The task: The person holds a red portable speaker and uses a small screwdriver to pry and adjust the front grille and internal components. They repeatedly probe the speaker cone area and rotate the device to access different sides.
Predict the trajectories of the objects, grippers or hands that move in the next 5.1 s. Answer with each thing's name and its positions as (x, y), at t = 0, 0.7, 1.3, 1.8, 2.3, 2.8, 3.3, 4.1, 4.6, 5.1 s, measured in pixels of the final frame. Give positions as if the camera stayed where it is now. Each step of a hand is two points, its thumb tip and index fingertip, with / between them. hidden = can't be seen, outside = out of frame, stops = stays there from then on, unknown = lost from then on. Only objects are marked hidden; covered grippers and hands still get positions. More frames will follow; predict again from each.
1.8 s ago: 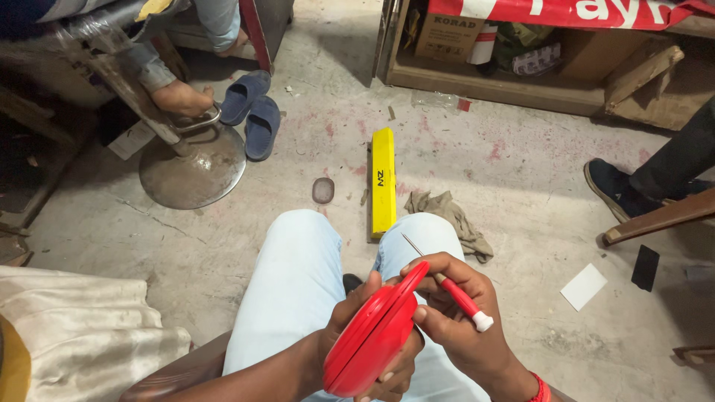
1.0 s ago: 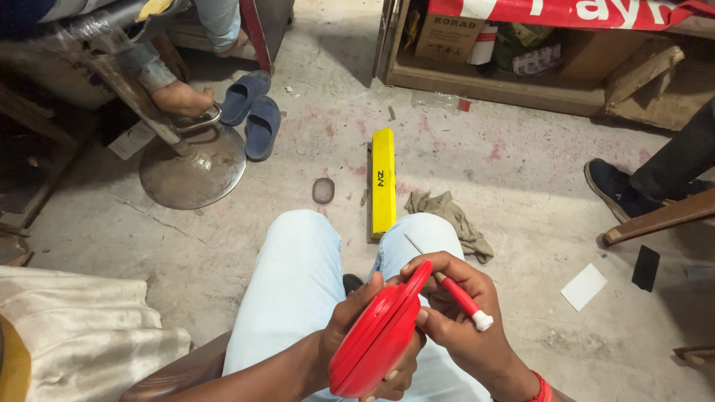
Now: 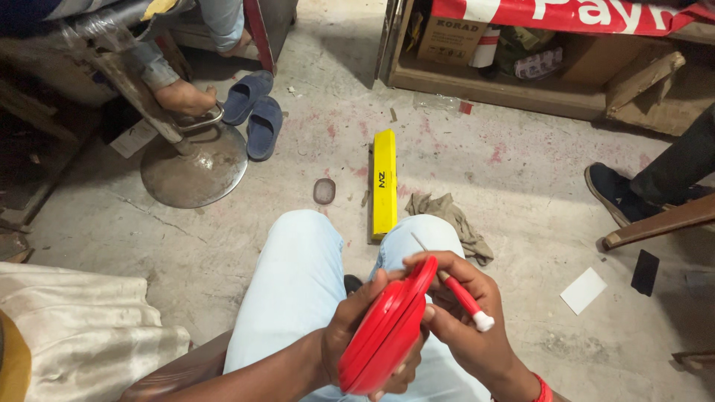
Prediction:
red portable speaker: (384, 332) (399, 277) (386, 265) (352, 241) (383, 270) (361, 236) (384, 259) (391, 271) stops
small red screwdriver with white cap: (458, 291) (453, 289) (474, 272) (513, 284) (408, 321) (446, 268) (466, 261) stops
left hand: (369, 273)/(417, 318) (391, 273)/(401, 276) (351, 231)/(389, 251) (315, 211)/(393, 233) (337, 232)/(406, 246) (333, 214)/(364, 230) (370, 229)/(388, 246) (405, 264)/(398, 246) (408, 269)/(398, 243) (410, 271)/(399, 238)
right hand: (422, 310)/(410, 262) (420, 280)/(406, 258) (479, 254)/(431, 231) (513, 245)/(482, 288) (375, 321)/(371, 299) (411, 261)/(414, 260) (431, 253)/(427, 249) (428, 254)/(426, 250) (432, 254)/(430, 250) (428, 260)/(428, 255)

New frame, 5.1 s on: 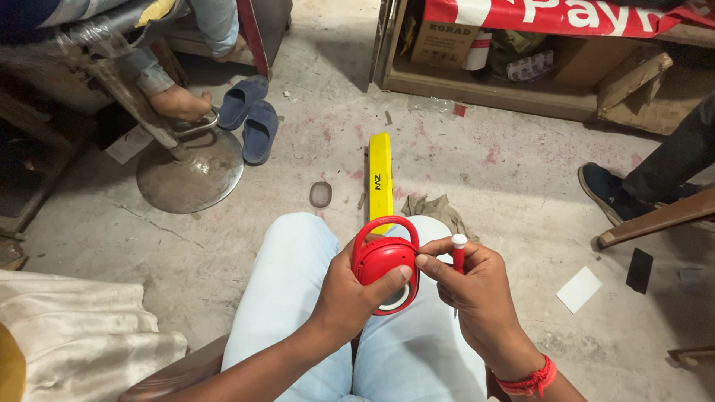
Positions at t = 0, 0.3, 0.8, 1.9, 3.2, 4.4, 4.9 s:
small red screwdriver with white cap: (458, 262) (458, 261) (455, 263) (489, 237) (475, 255) (440, 259) (442, 259)
left hand: (406, 273)/(395, 240) (408, 274)/(395, 241) (411, 280)/(400, 245) (399, 263)/(394, 254) unknown
right hand: (424, 261)/(423, 256) (425, 262)/(427, 259) (425, 259)/(436, 258) (485, 240)/(526, 212) (463, 254)/(511, 242) (443, 263)/(458, 246) (438, 266)/(464, 250)

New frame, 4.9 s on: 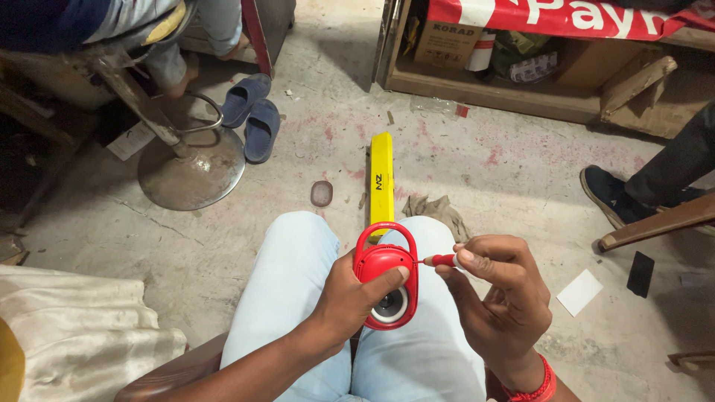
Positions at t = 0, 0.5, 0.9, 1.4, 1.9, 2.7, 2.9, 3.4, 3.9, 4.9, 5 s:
red portable speaker: (387, 280) (387, 281) (388, 283) (384, 281) (386, 282) (375, 266) (374, 265) (375, 265) stops
small red screwdriver with white cap: (442, 260) (439, 258) (441, 265) (440, 265) (442, 265) (440, 272) (434, 274) (439, 277) (441, 280) stops
left hand: (404, 271)/(398, 260) (404, 271)/(399, 259) (404, 273)/(400, 260) (401, 270)/(396, 258) (401, 272)/(397, 258) (392, 257)/(385, 243) (391, 256)/(384, 242) (393, 257)/(386, 240) (393, 257)/(386, 239) (398, 264)/(390, 246) (397, 263)/(389, 245)
right hand: (438, 267)/(464, 251) (438, 268)/(459, 249) (432, 274)/(462, 259) (437, 271)/(462, 254) (439, 277)/(464, 260) (444, 281)/(469, 280) (435, 291)/(463, 291) (439, 287)/(467, 290) (441, 288)/(472, 292) (436, 299)/(484, 299) (438, 301)/(485, 300)

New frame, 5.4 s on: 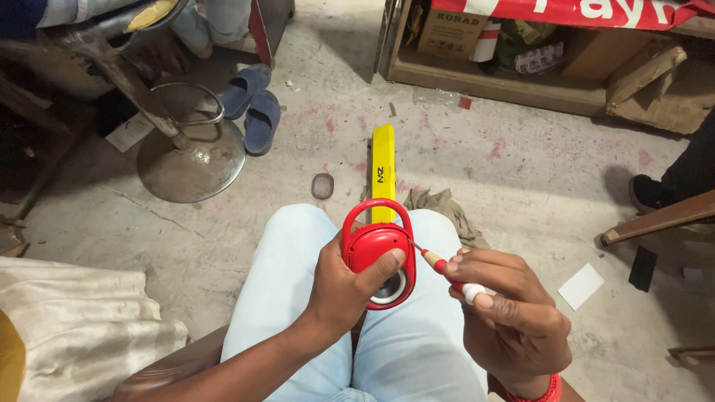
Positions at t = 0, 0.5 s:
right hand: (455, 275)/(491, 284) (445, 290)/(490, 289)

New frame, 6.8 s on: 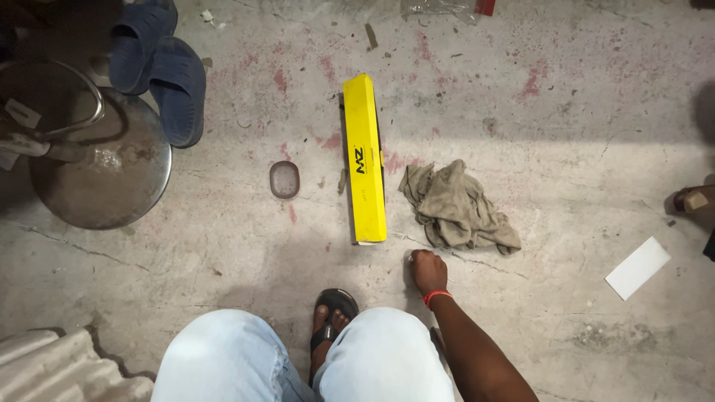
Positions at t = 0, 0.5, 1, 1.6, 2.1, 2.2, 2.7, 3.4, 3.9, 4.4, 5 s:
small red screwdriver with white cap: hidden (422, 262) (431, 247) (450, 220) outside outside outside outside outside outside outside
right hand: (409, 253)/(409, 251) (413, 259)/(413, 253) (407, 253)/(410, 251) (418, 225)/(414, 216) outside/(472, 400) outside outside outside outside outside outside

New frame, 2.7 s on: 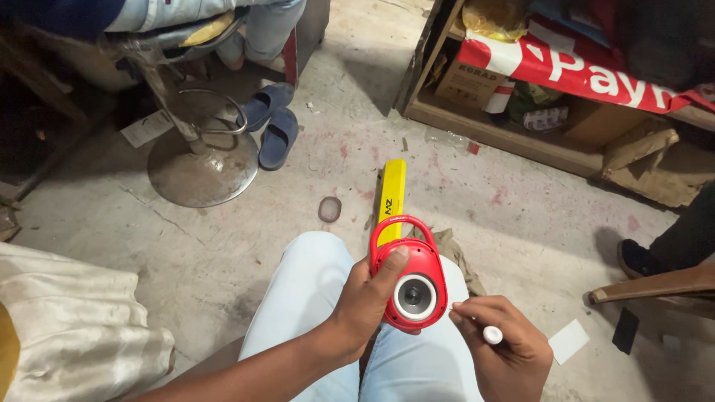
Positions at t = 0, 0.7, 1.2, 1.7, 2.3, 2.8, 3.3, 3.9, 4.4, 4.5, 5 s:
red portable speaker: (410, 281) (408, 287) (409, 288) (407, 288) (415, 284) (416, 286) (420, 290) (421, 289) (418, 283) (414, 273) (395, 247)
small red screwdriver with white cap: (490, 337) (477, 343) (479, 343) (500, 335) (489, 341) (473, 352) (452, 361) (450, 360) (470, 357) (478, 353) (506, 342)
left hand: (401, 247)/(418, 259) (403, 257)/(418, 268) (403, 256)/(418, 269) (400, 253)/(415, 268) (390, 257)/(420, 268) (391, 259)/(420, 271) (396, 264)/(423, 272) (398, 265)/(423, 272) (393, 255)/(420, 263) (387, 248)/(417, 256) (368, 222)/(401, 231)
right hand: (455, 317)/(459, 307) (444, 327)/(449, 317) (445, 329)/(452, 315) (469, 318)/(476, 312) (451, 329)/(455, 317) (437, 339)/(436, 326) (426, 346)/(423, 325) (426, 343)/(423, 323) (441, 334)/(444, 319) (448, 329)/(452, 317) (475, 317)/(478, 307)

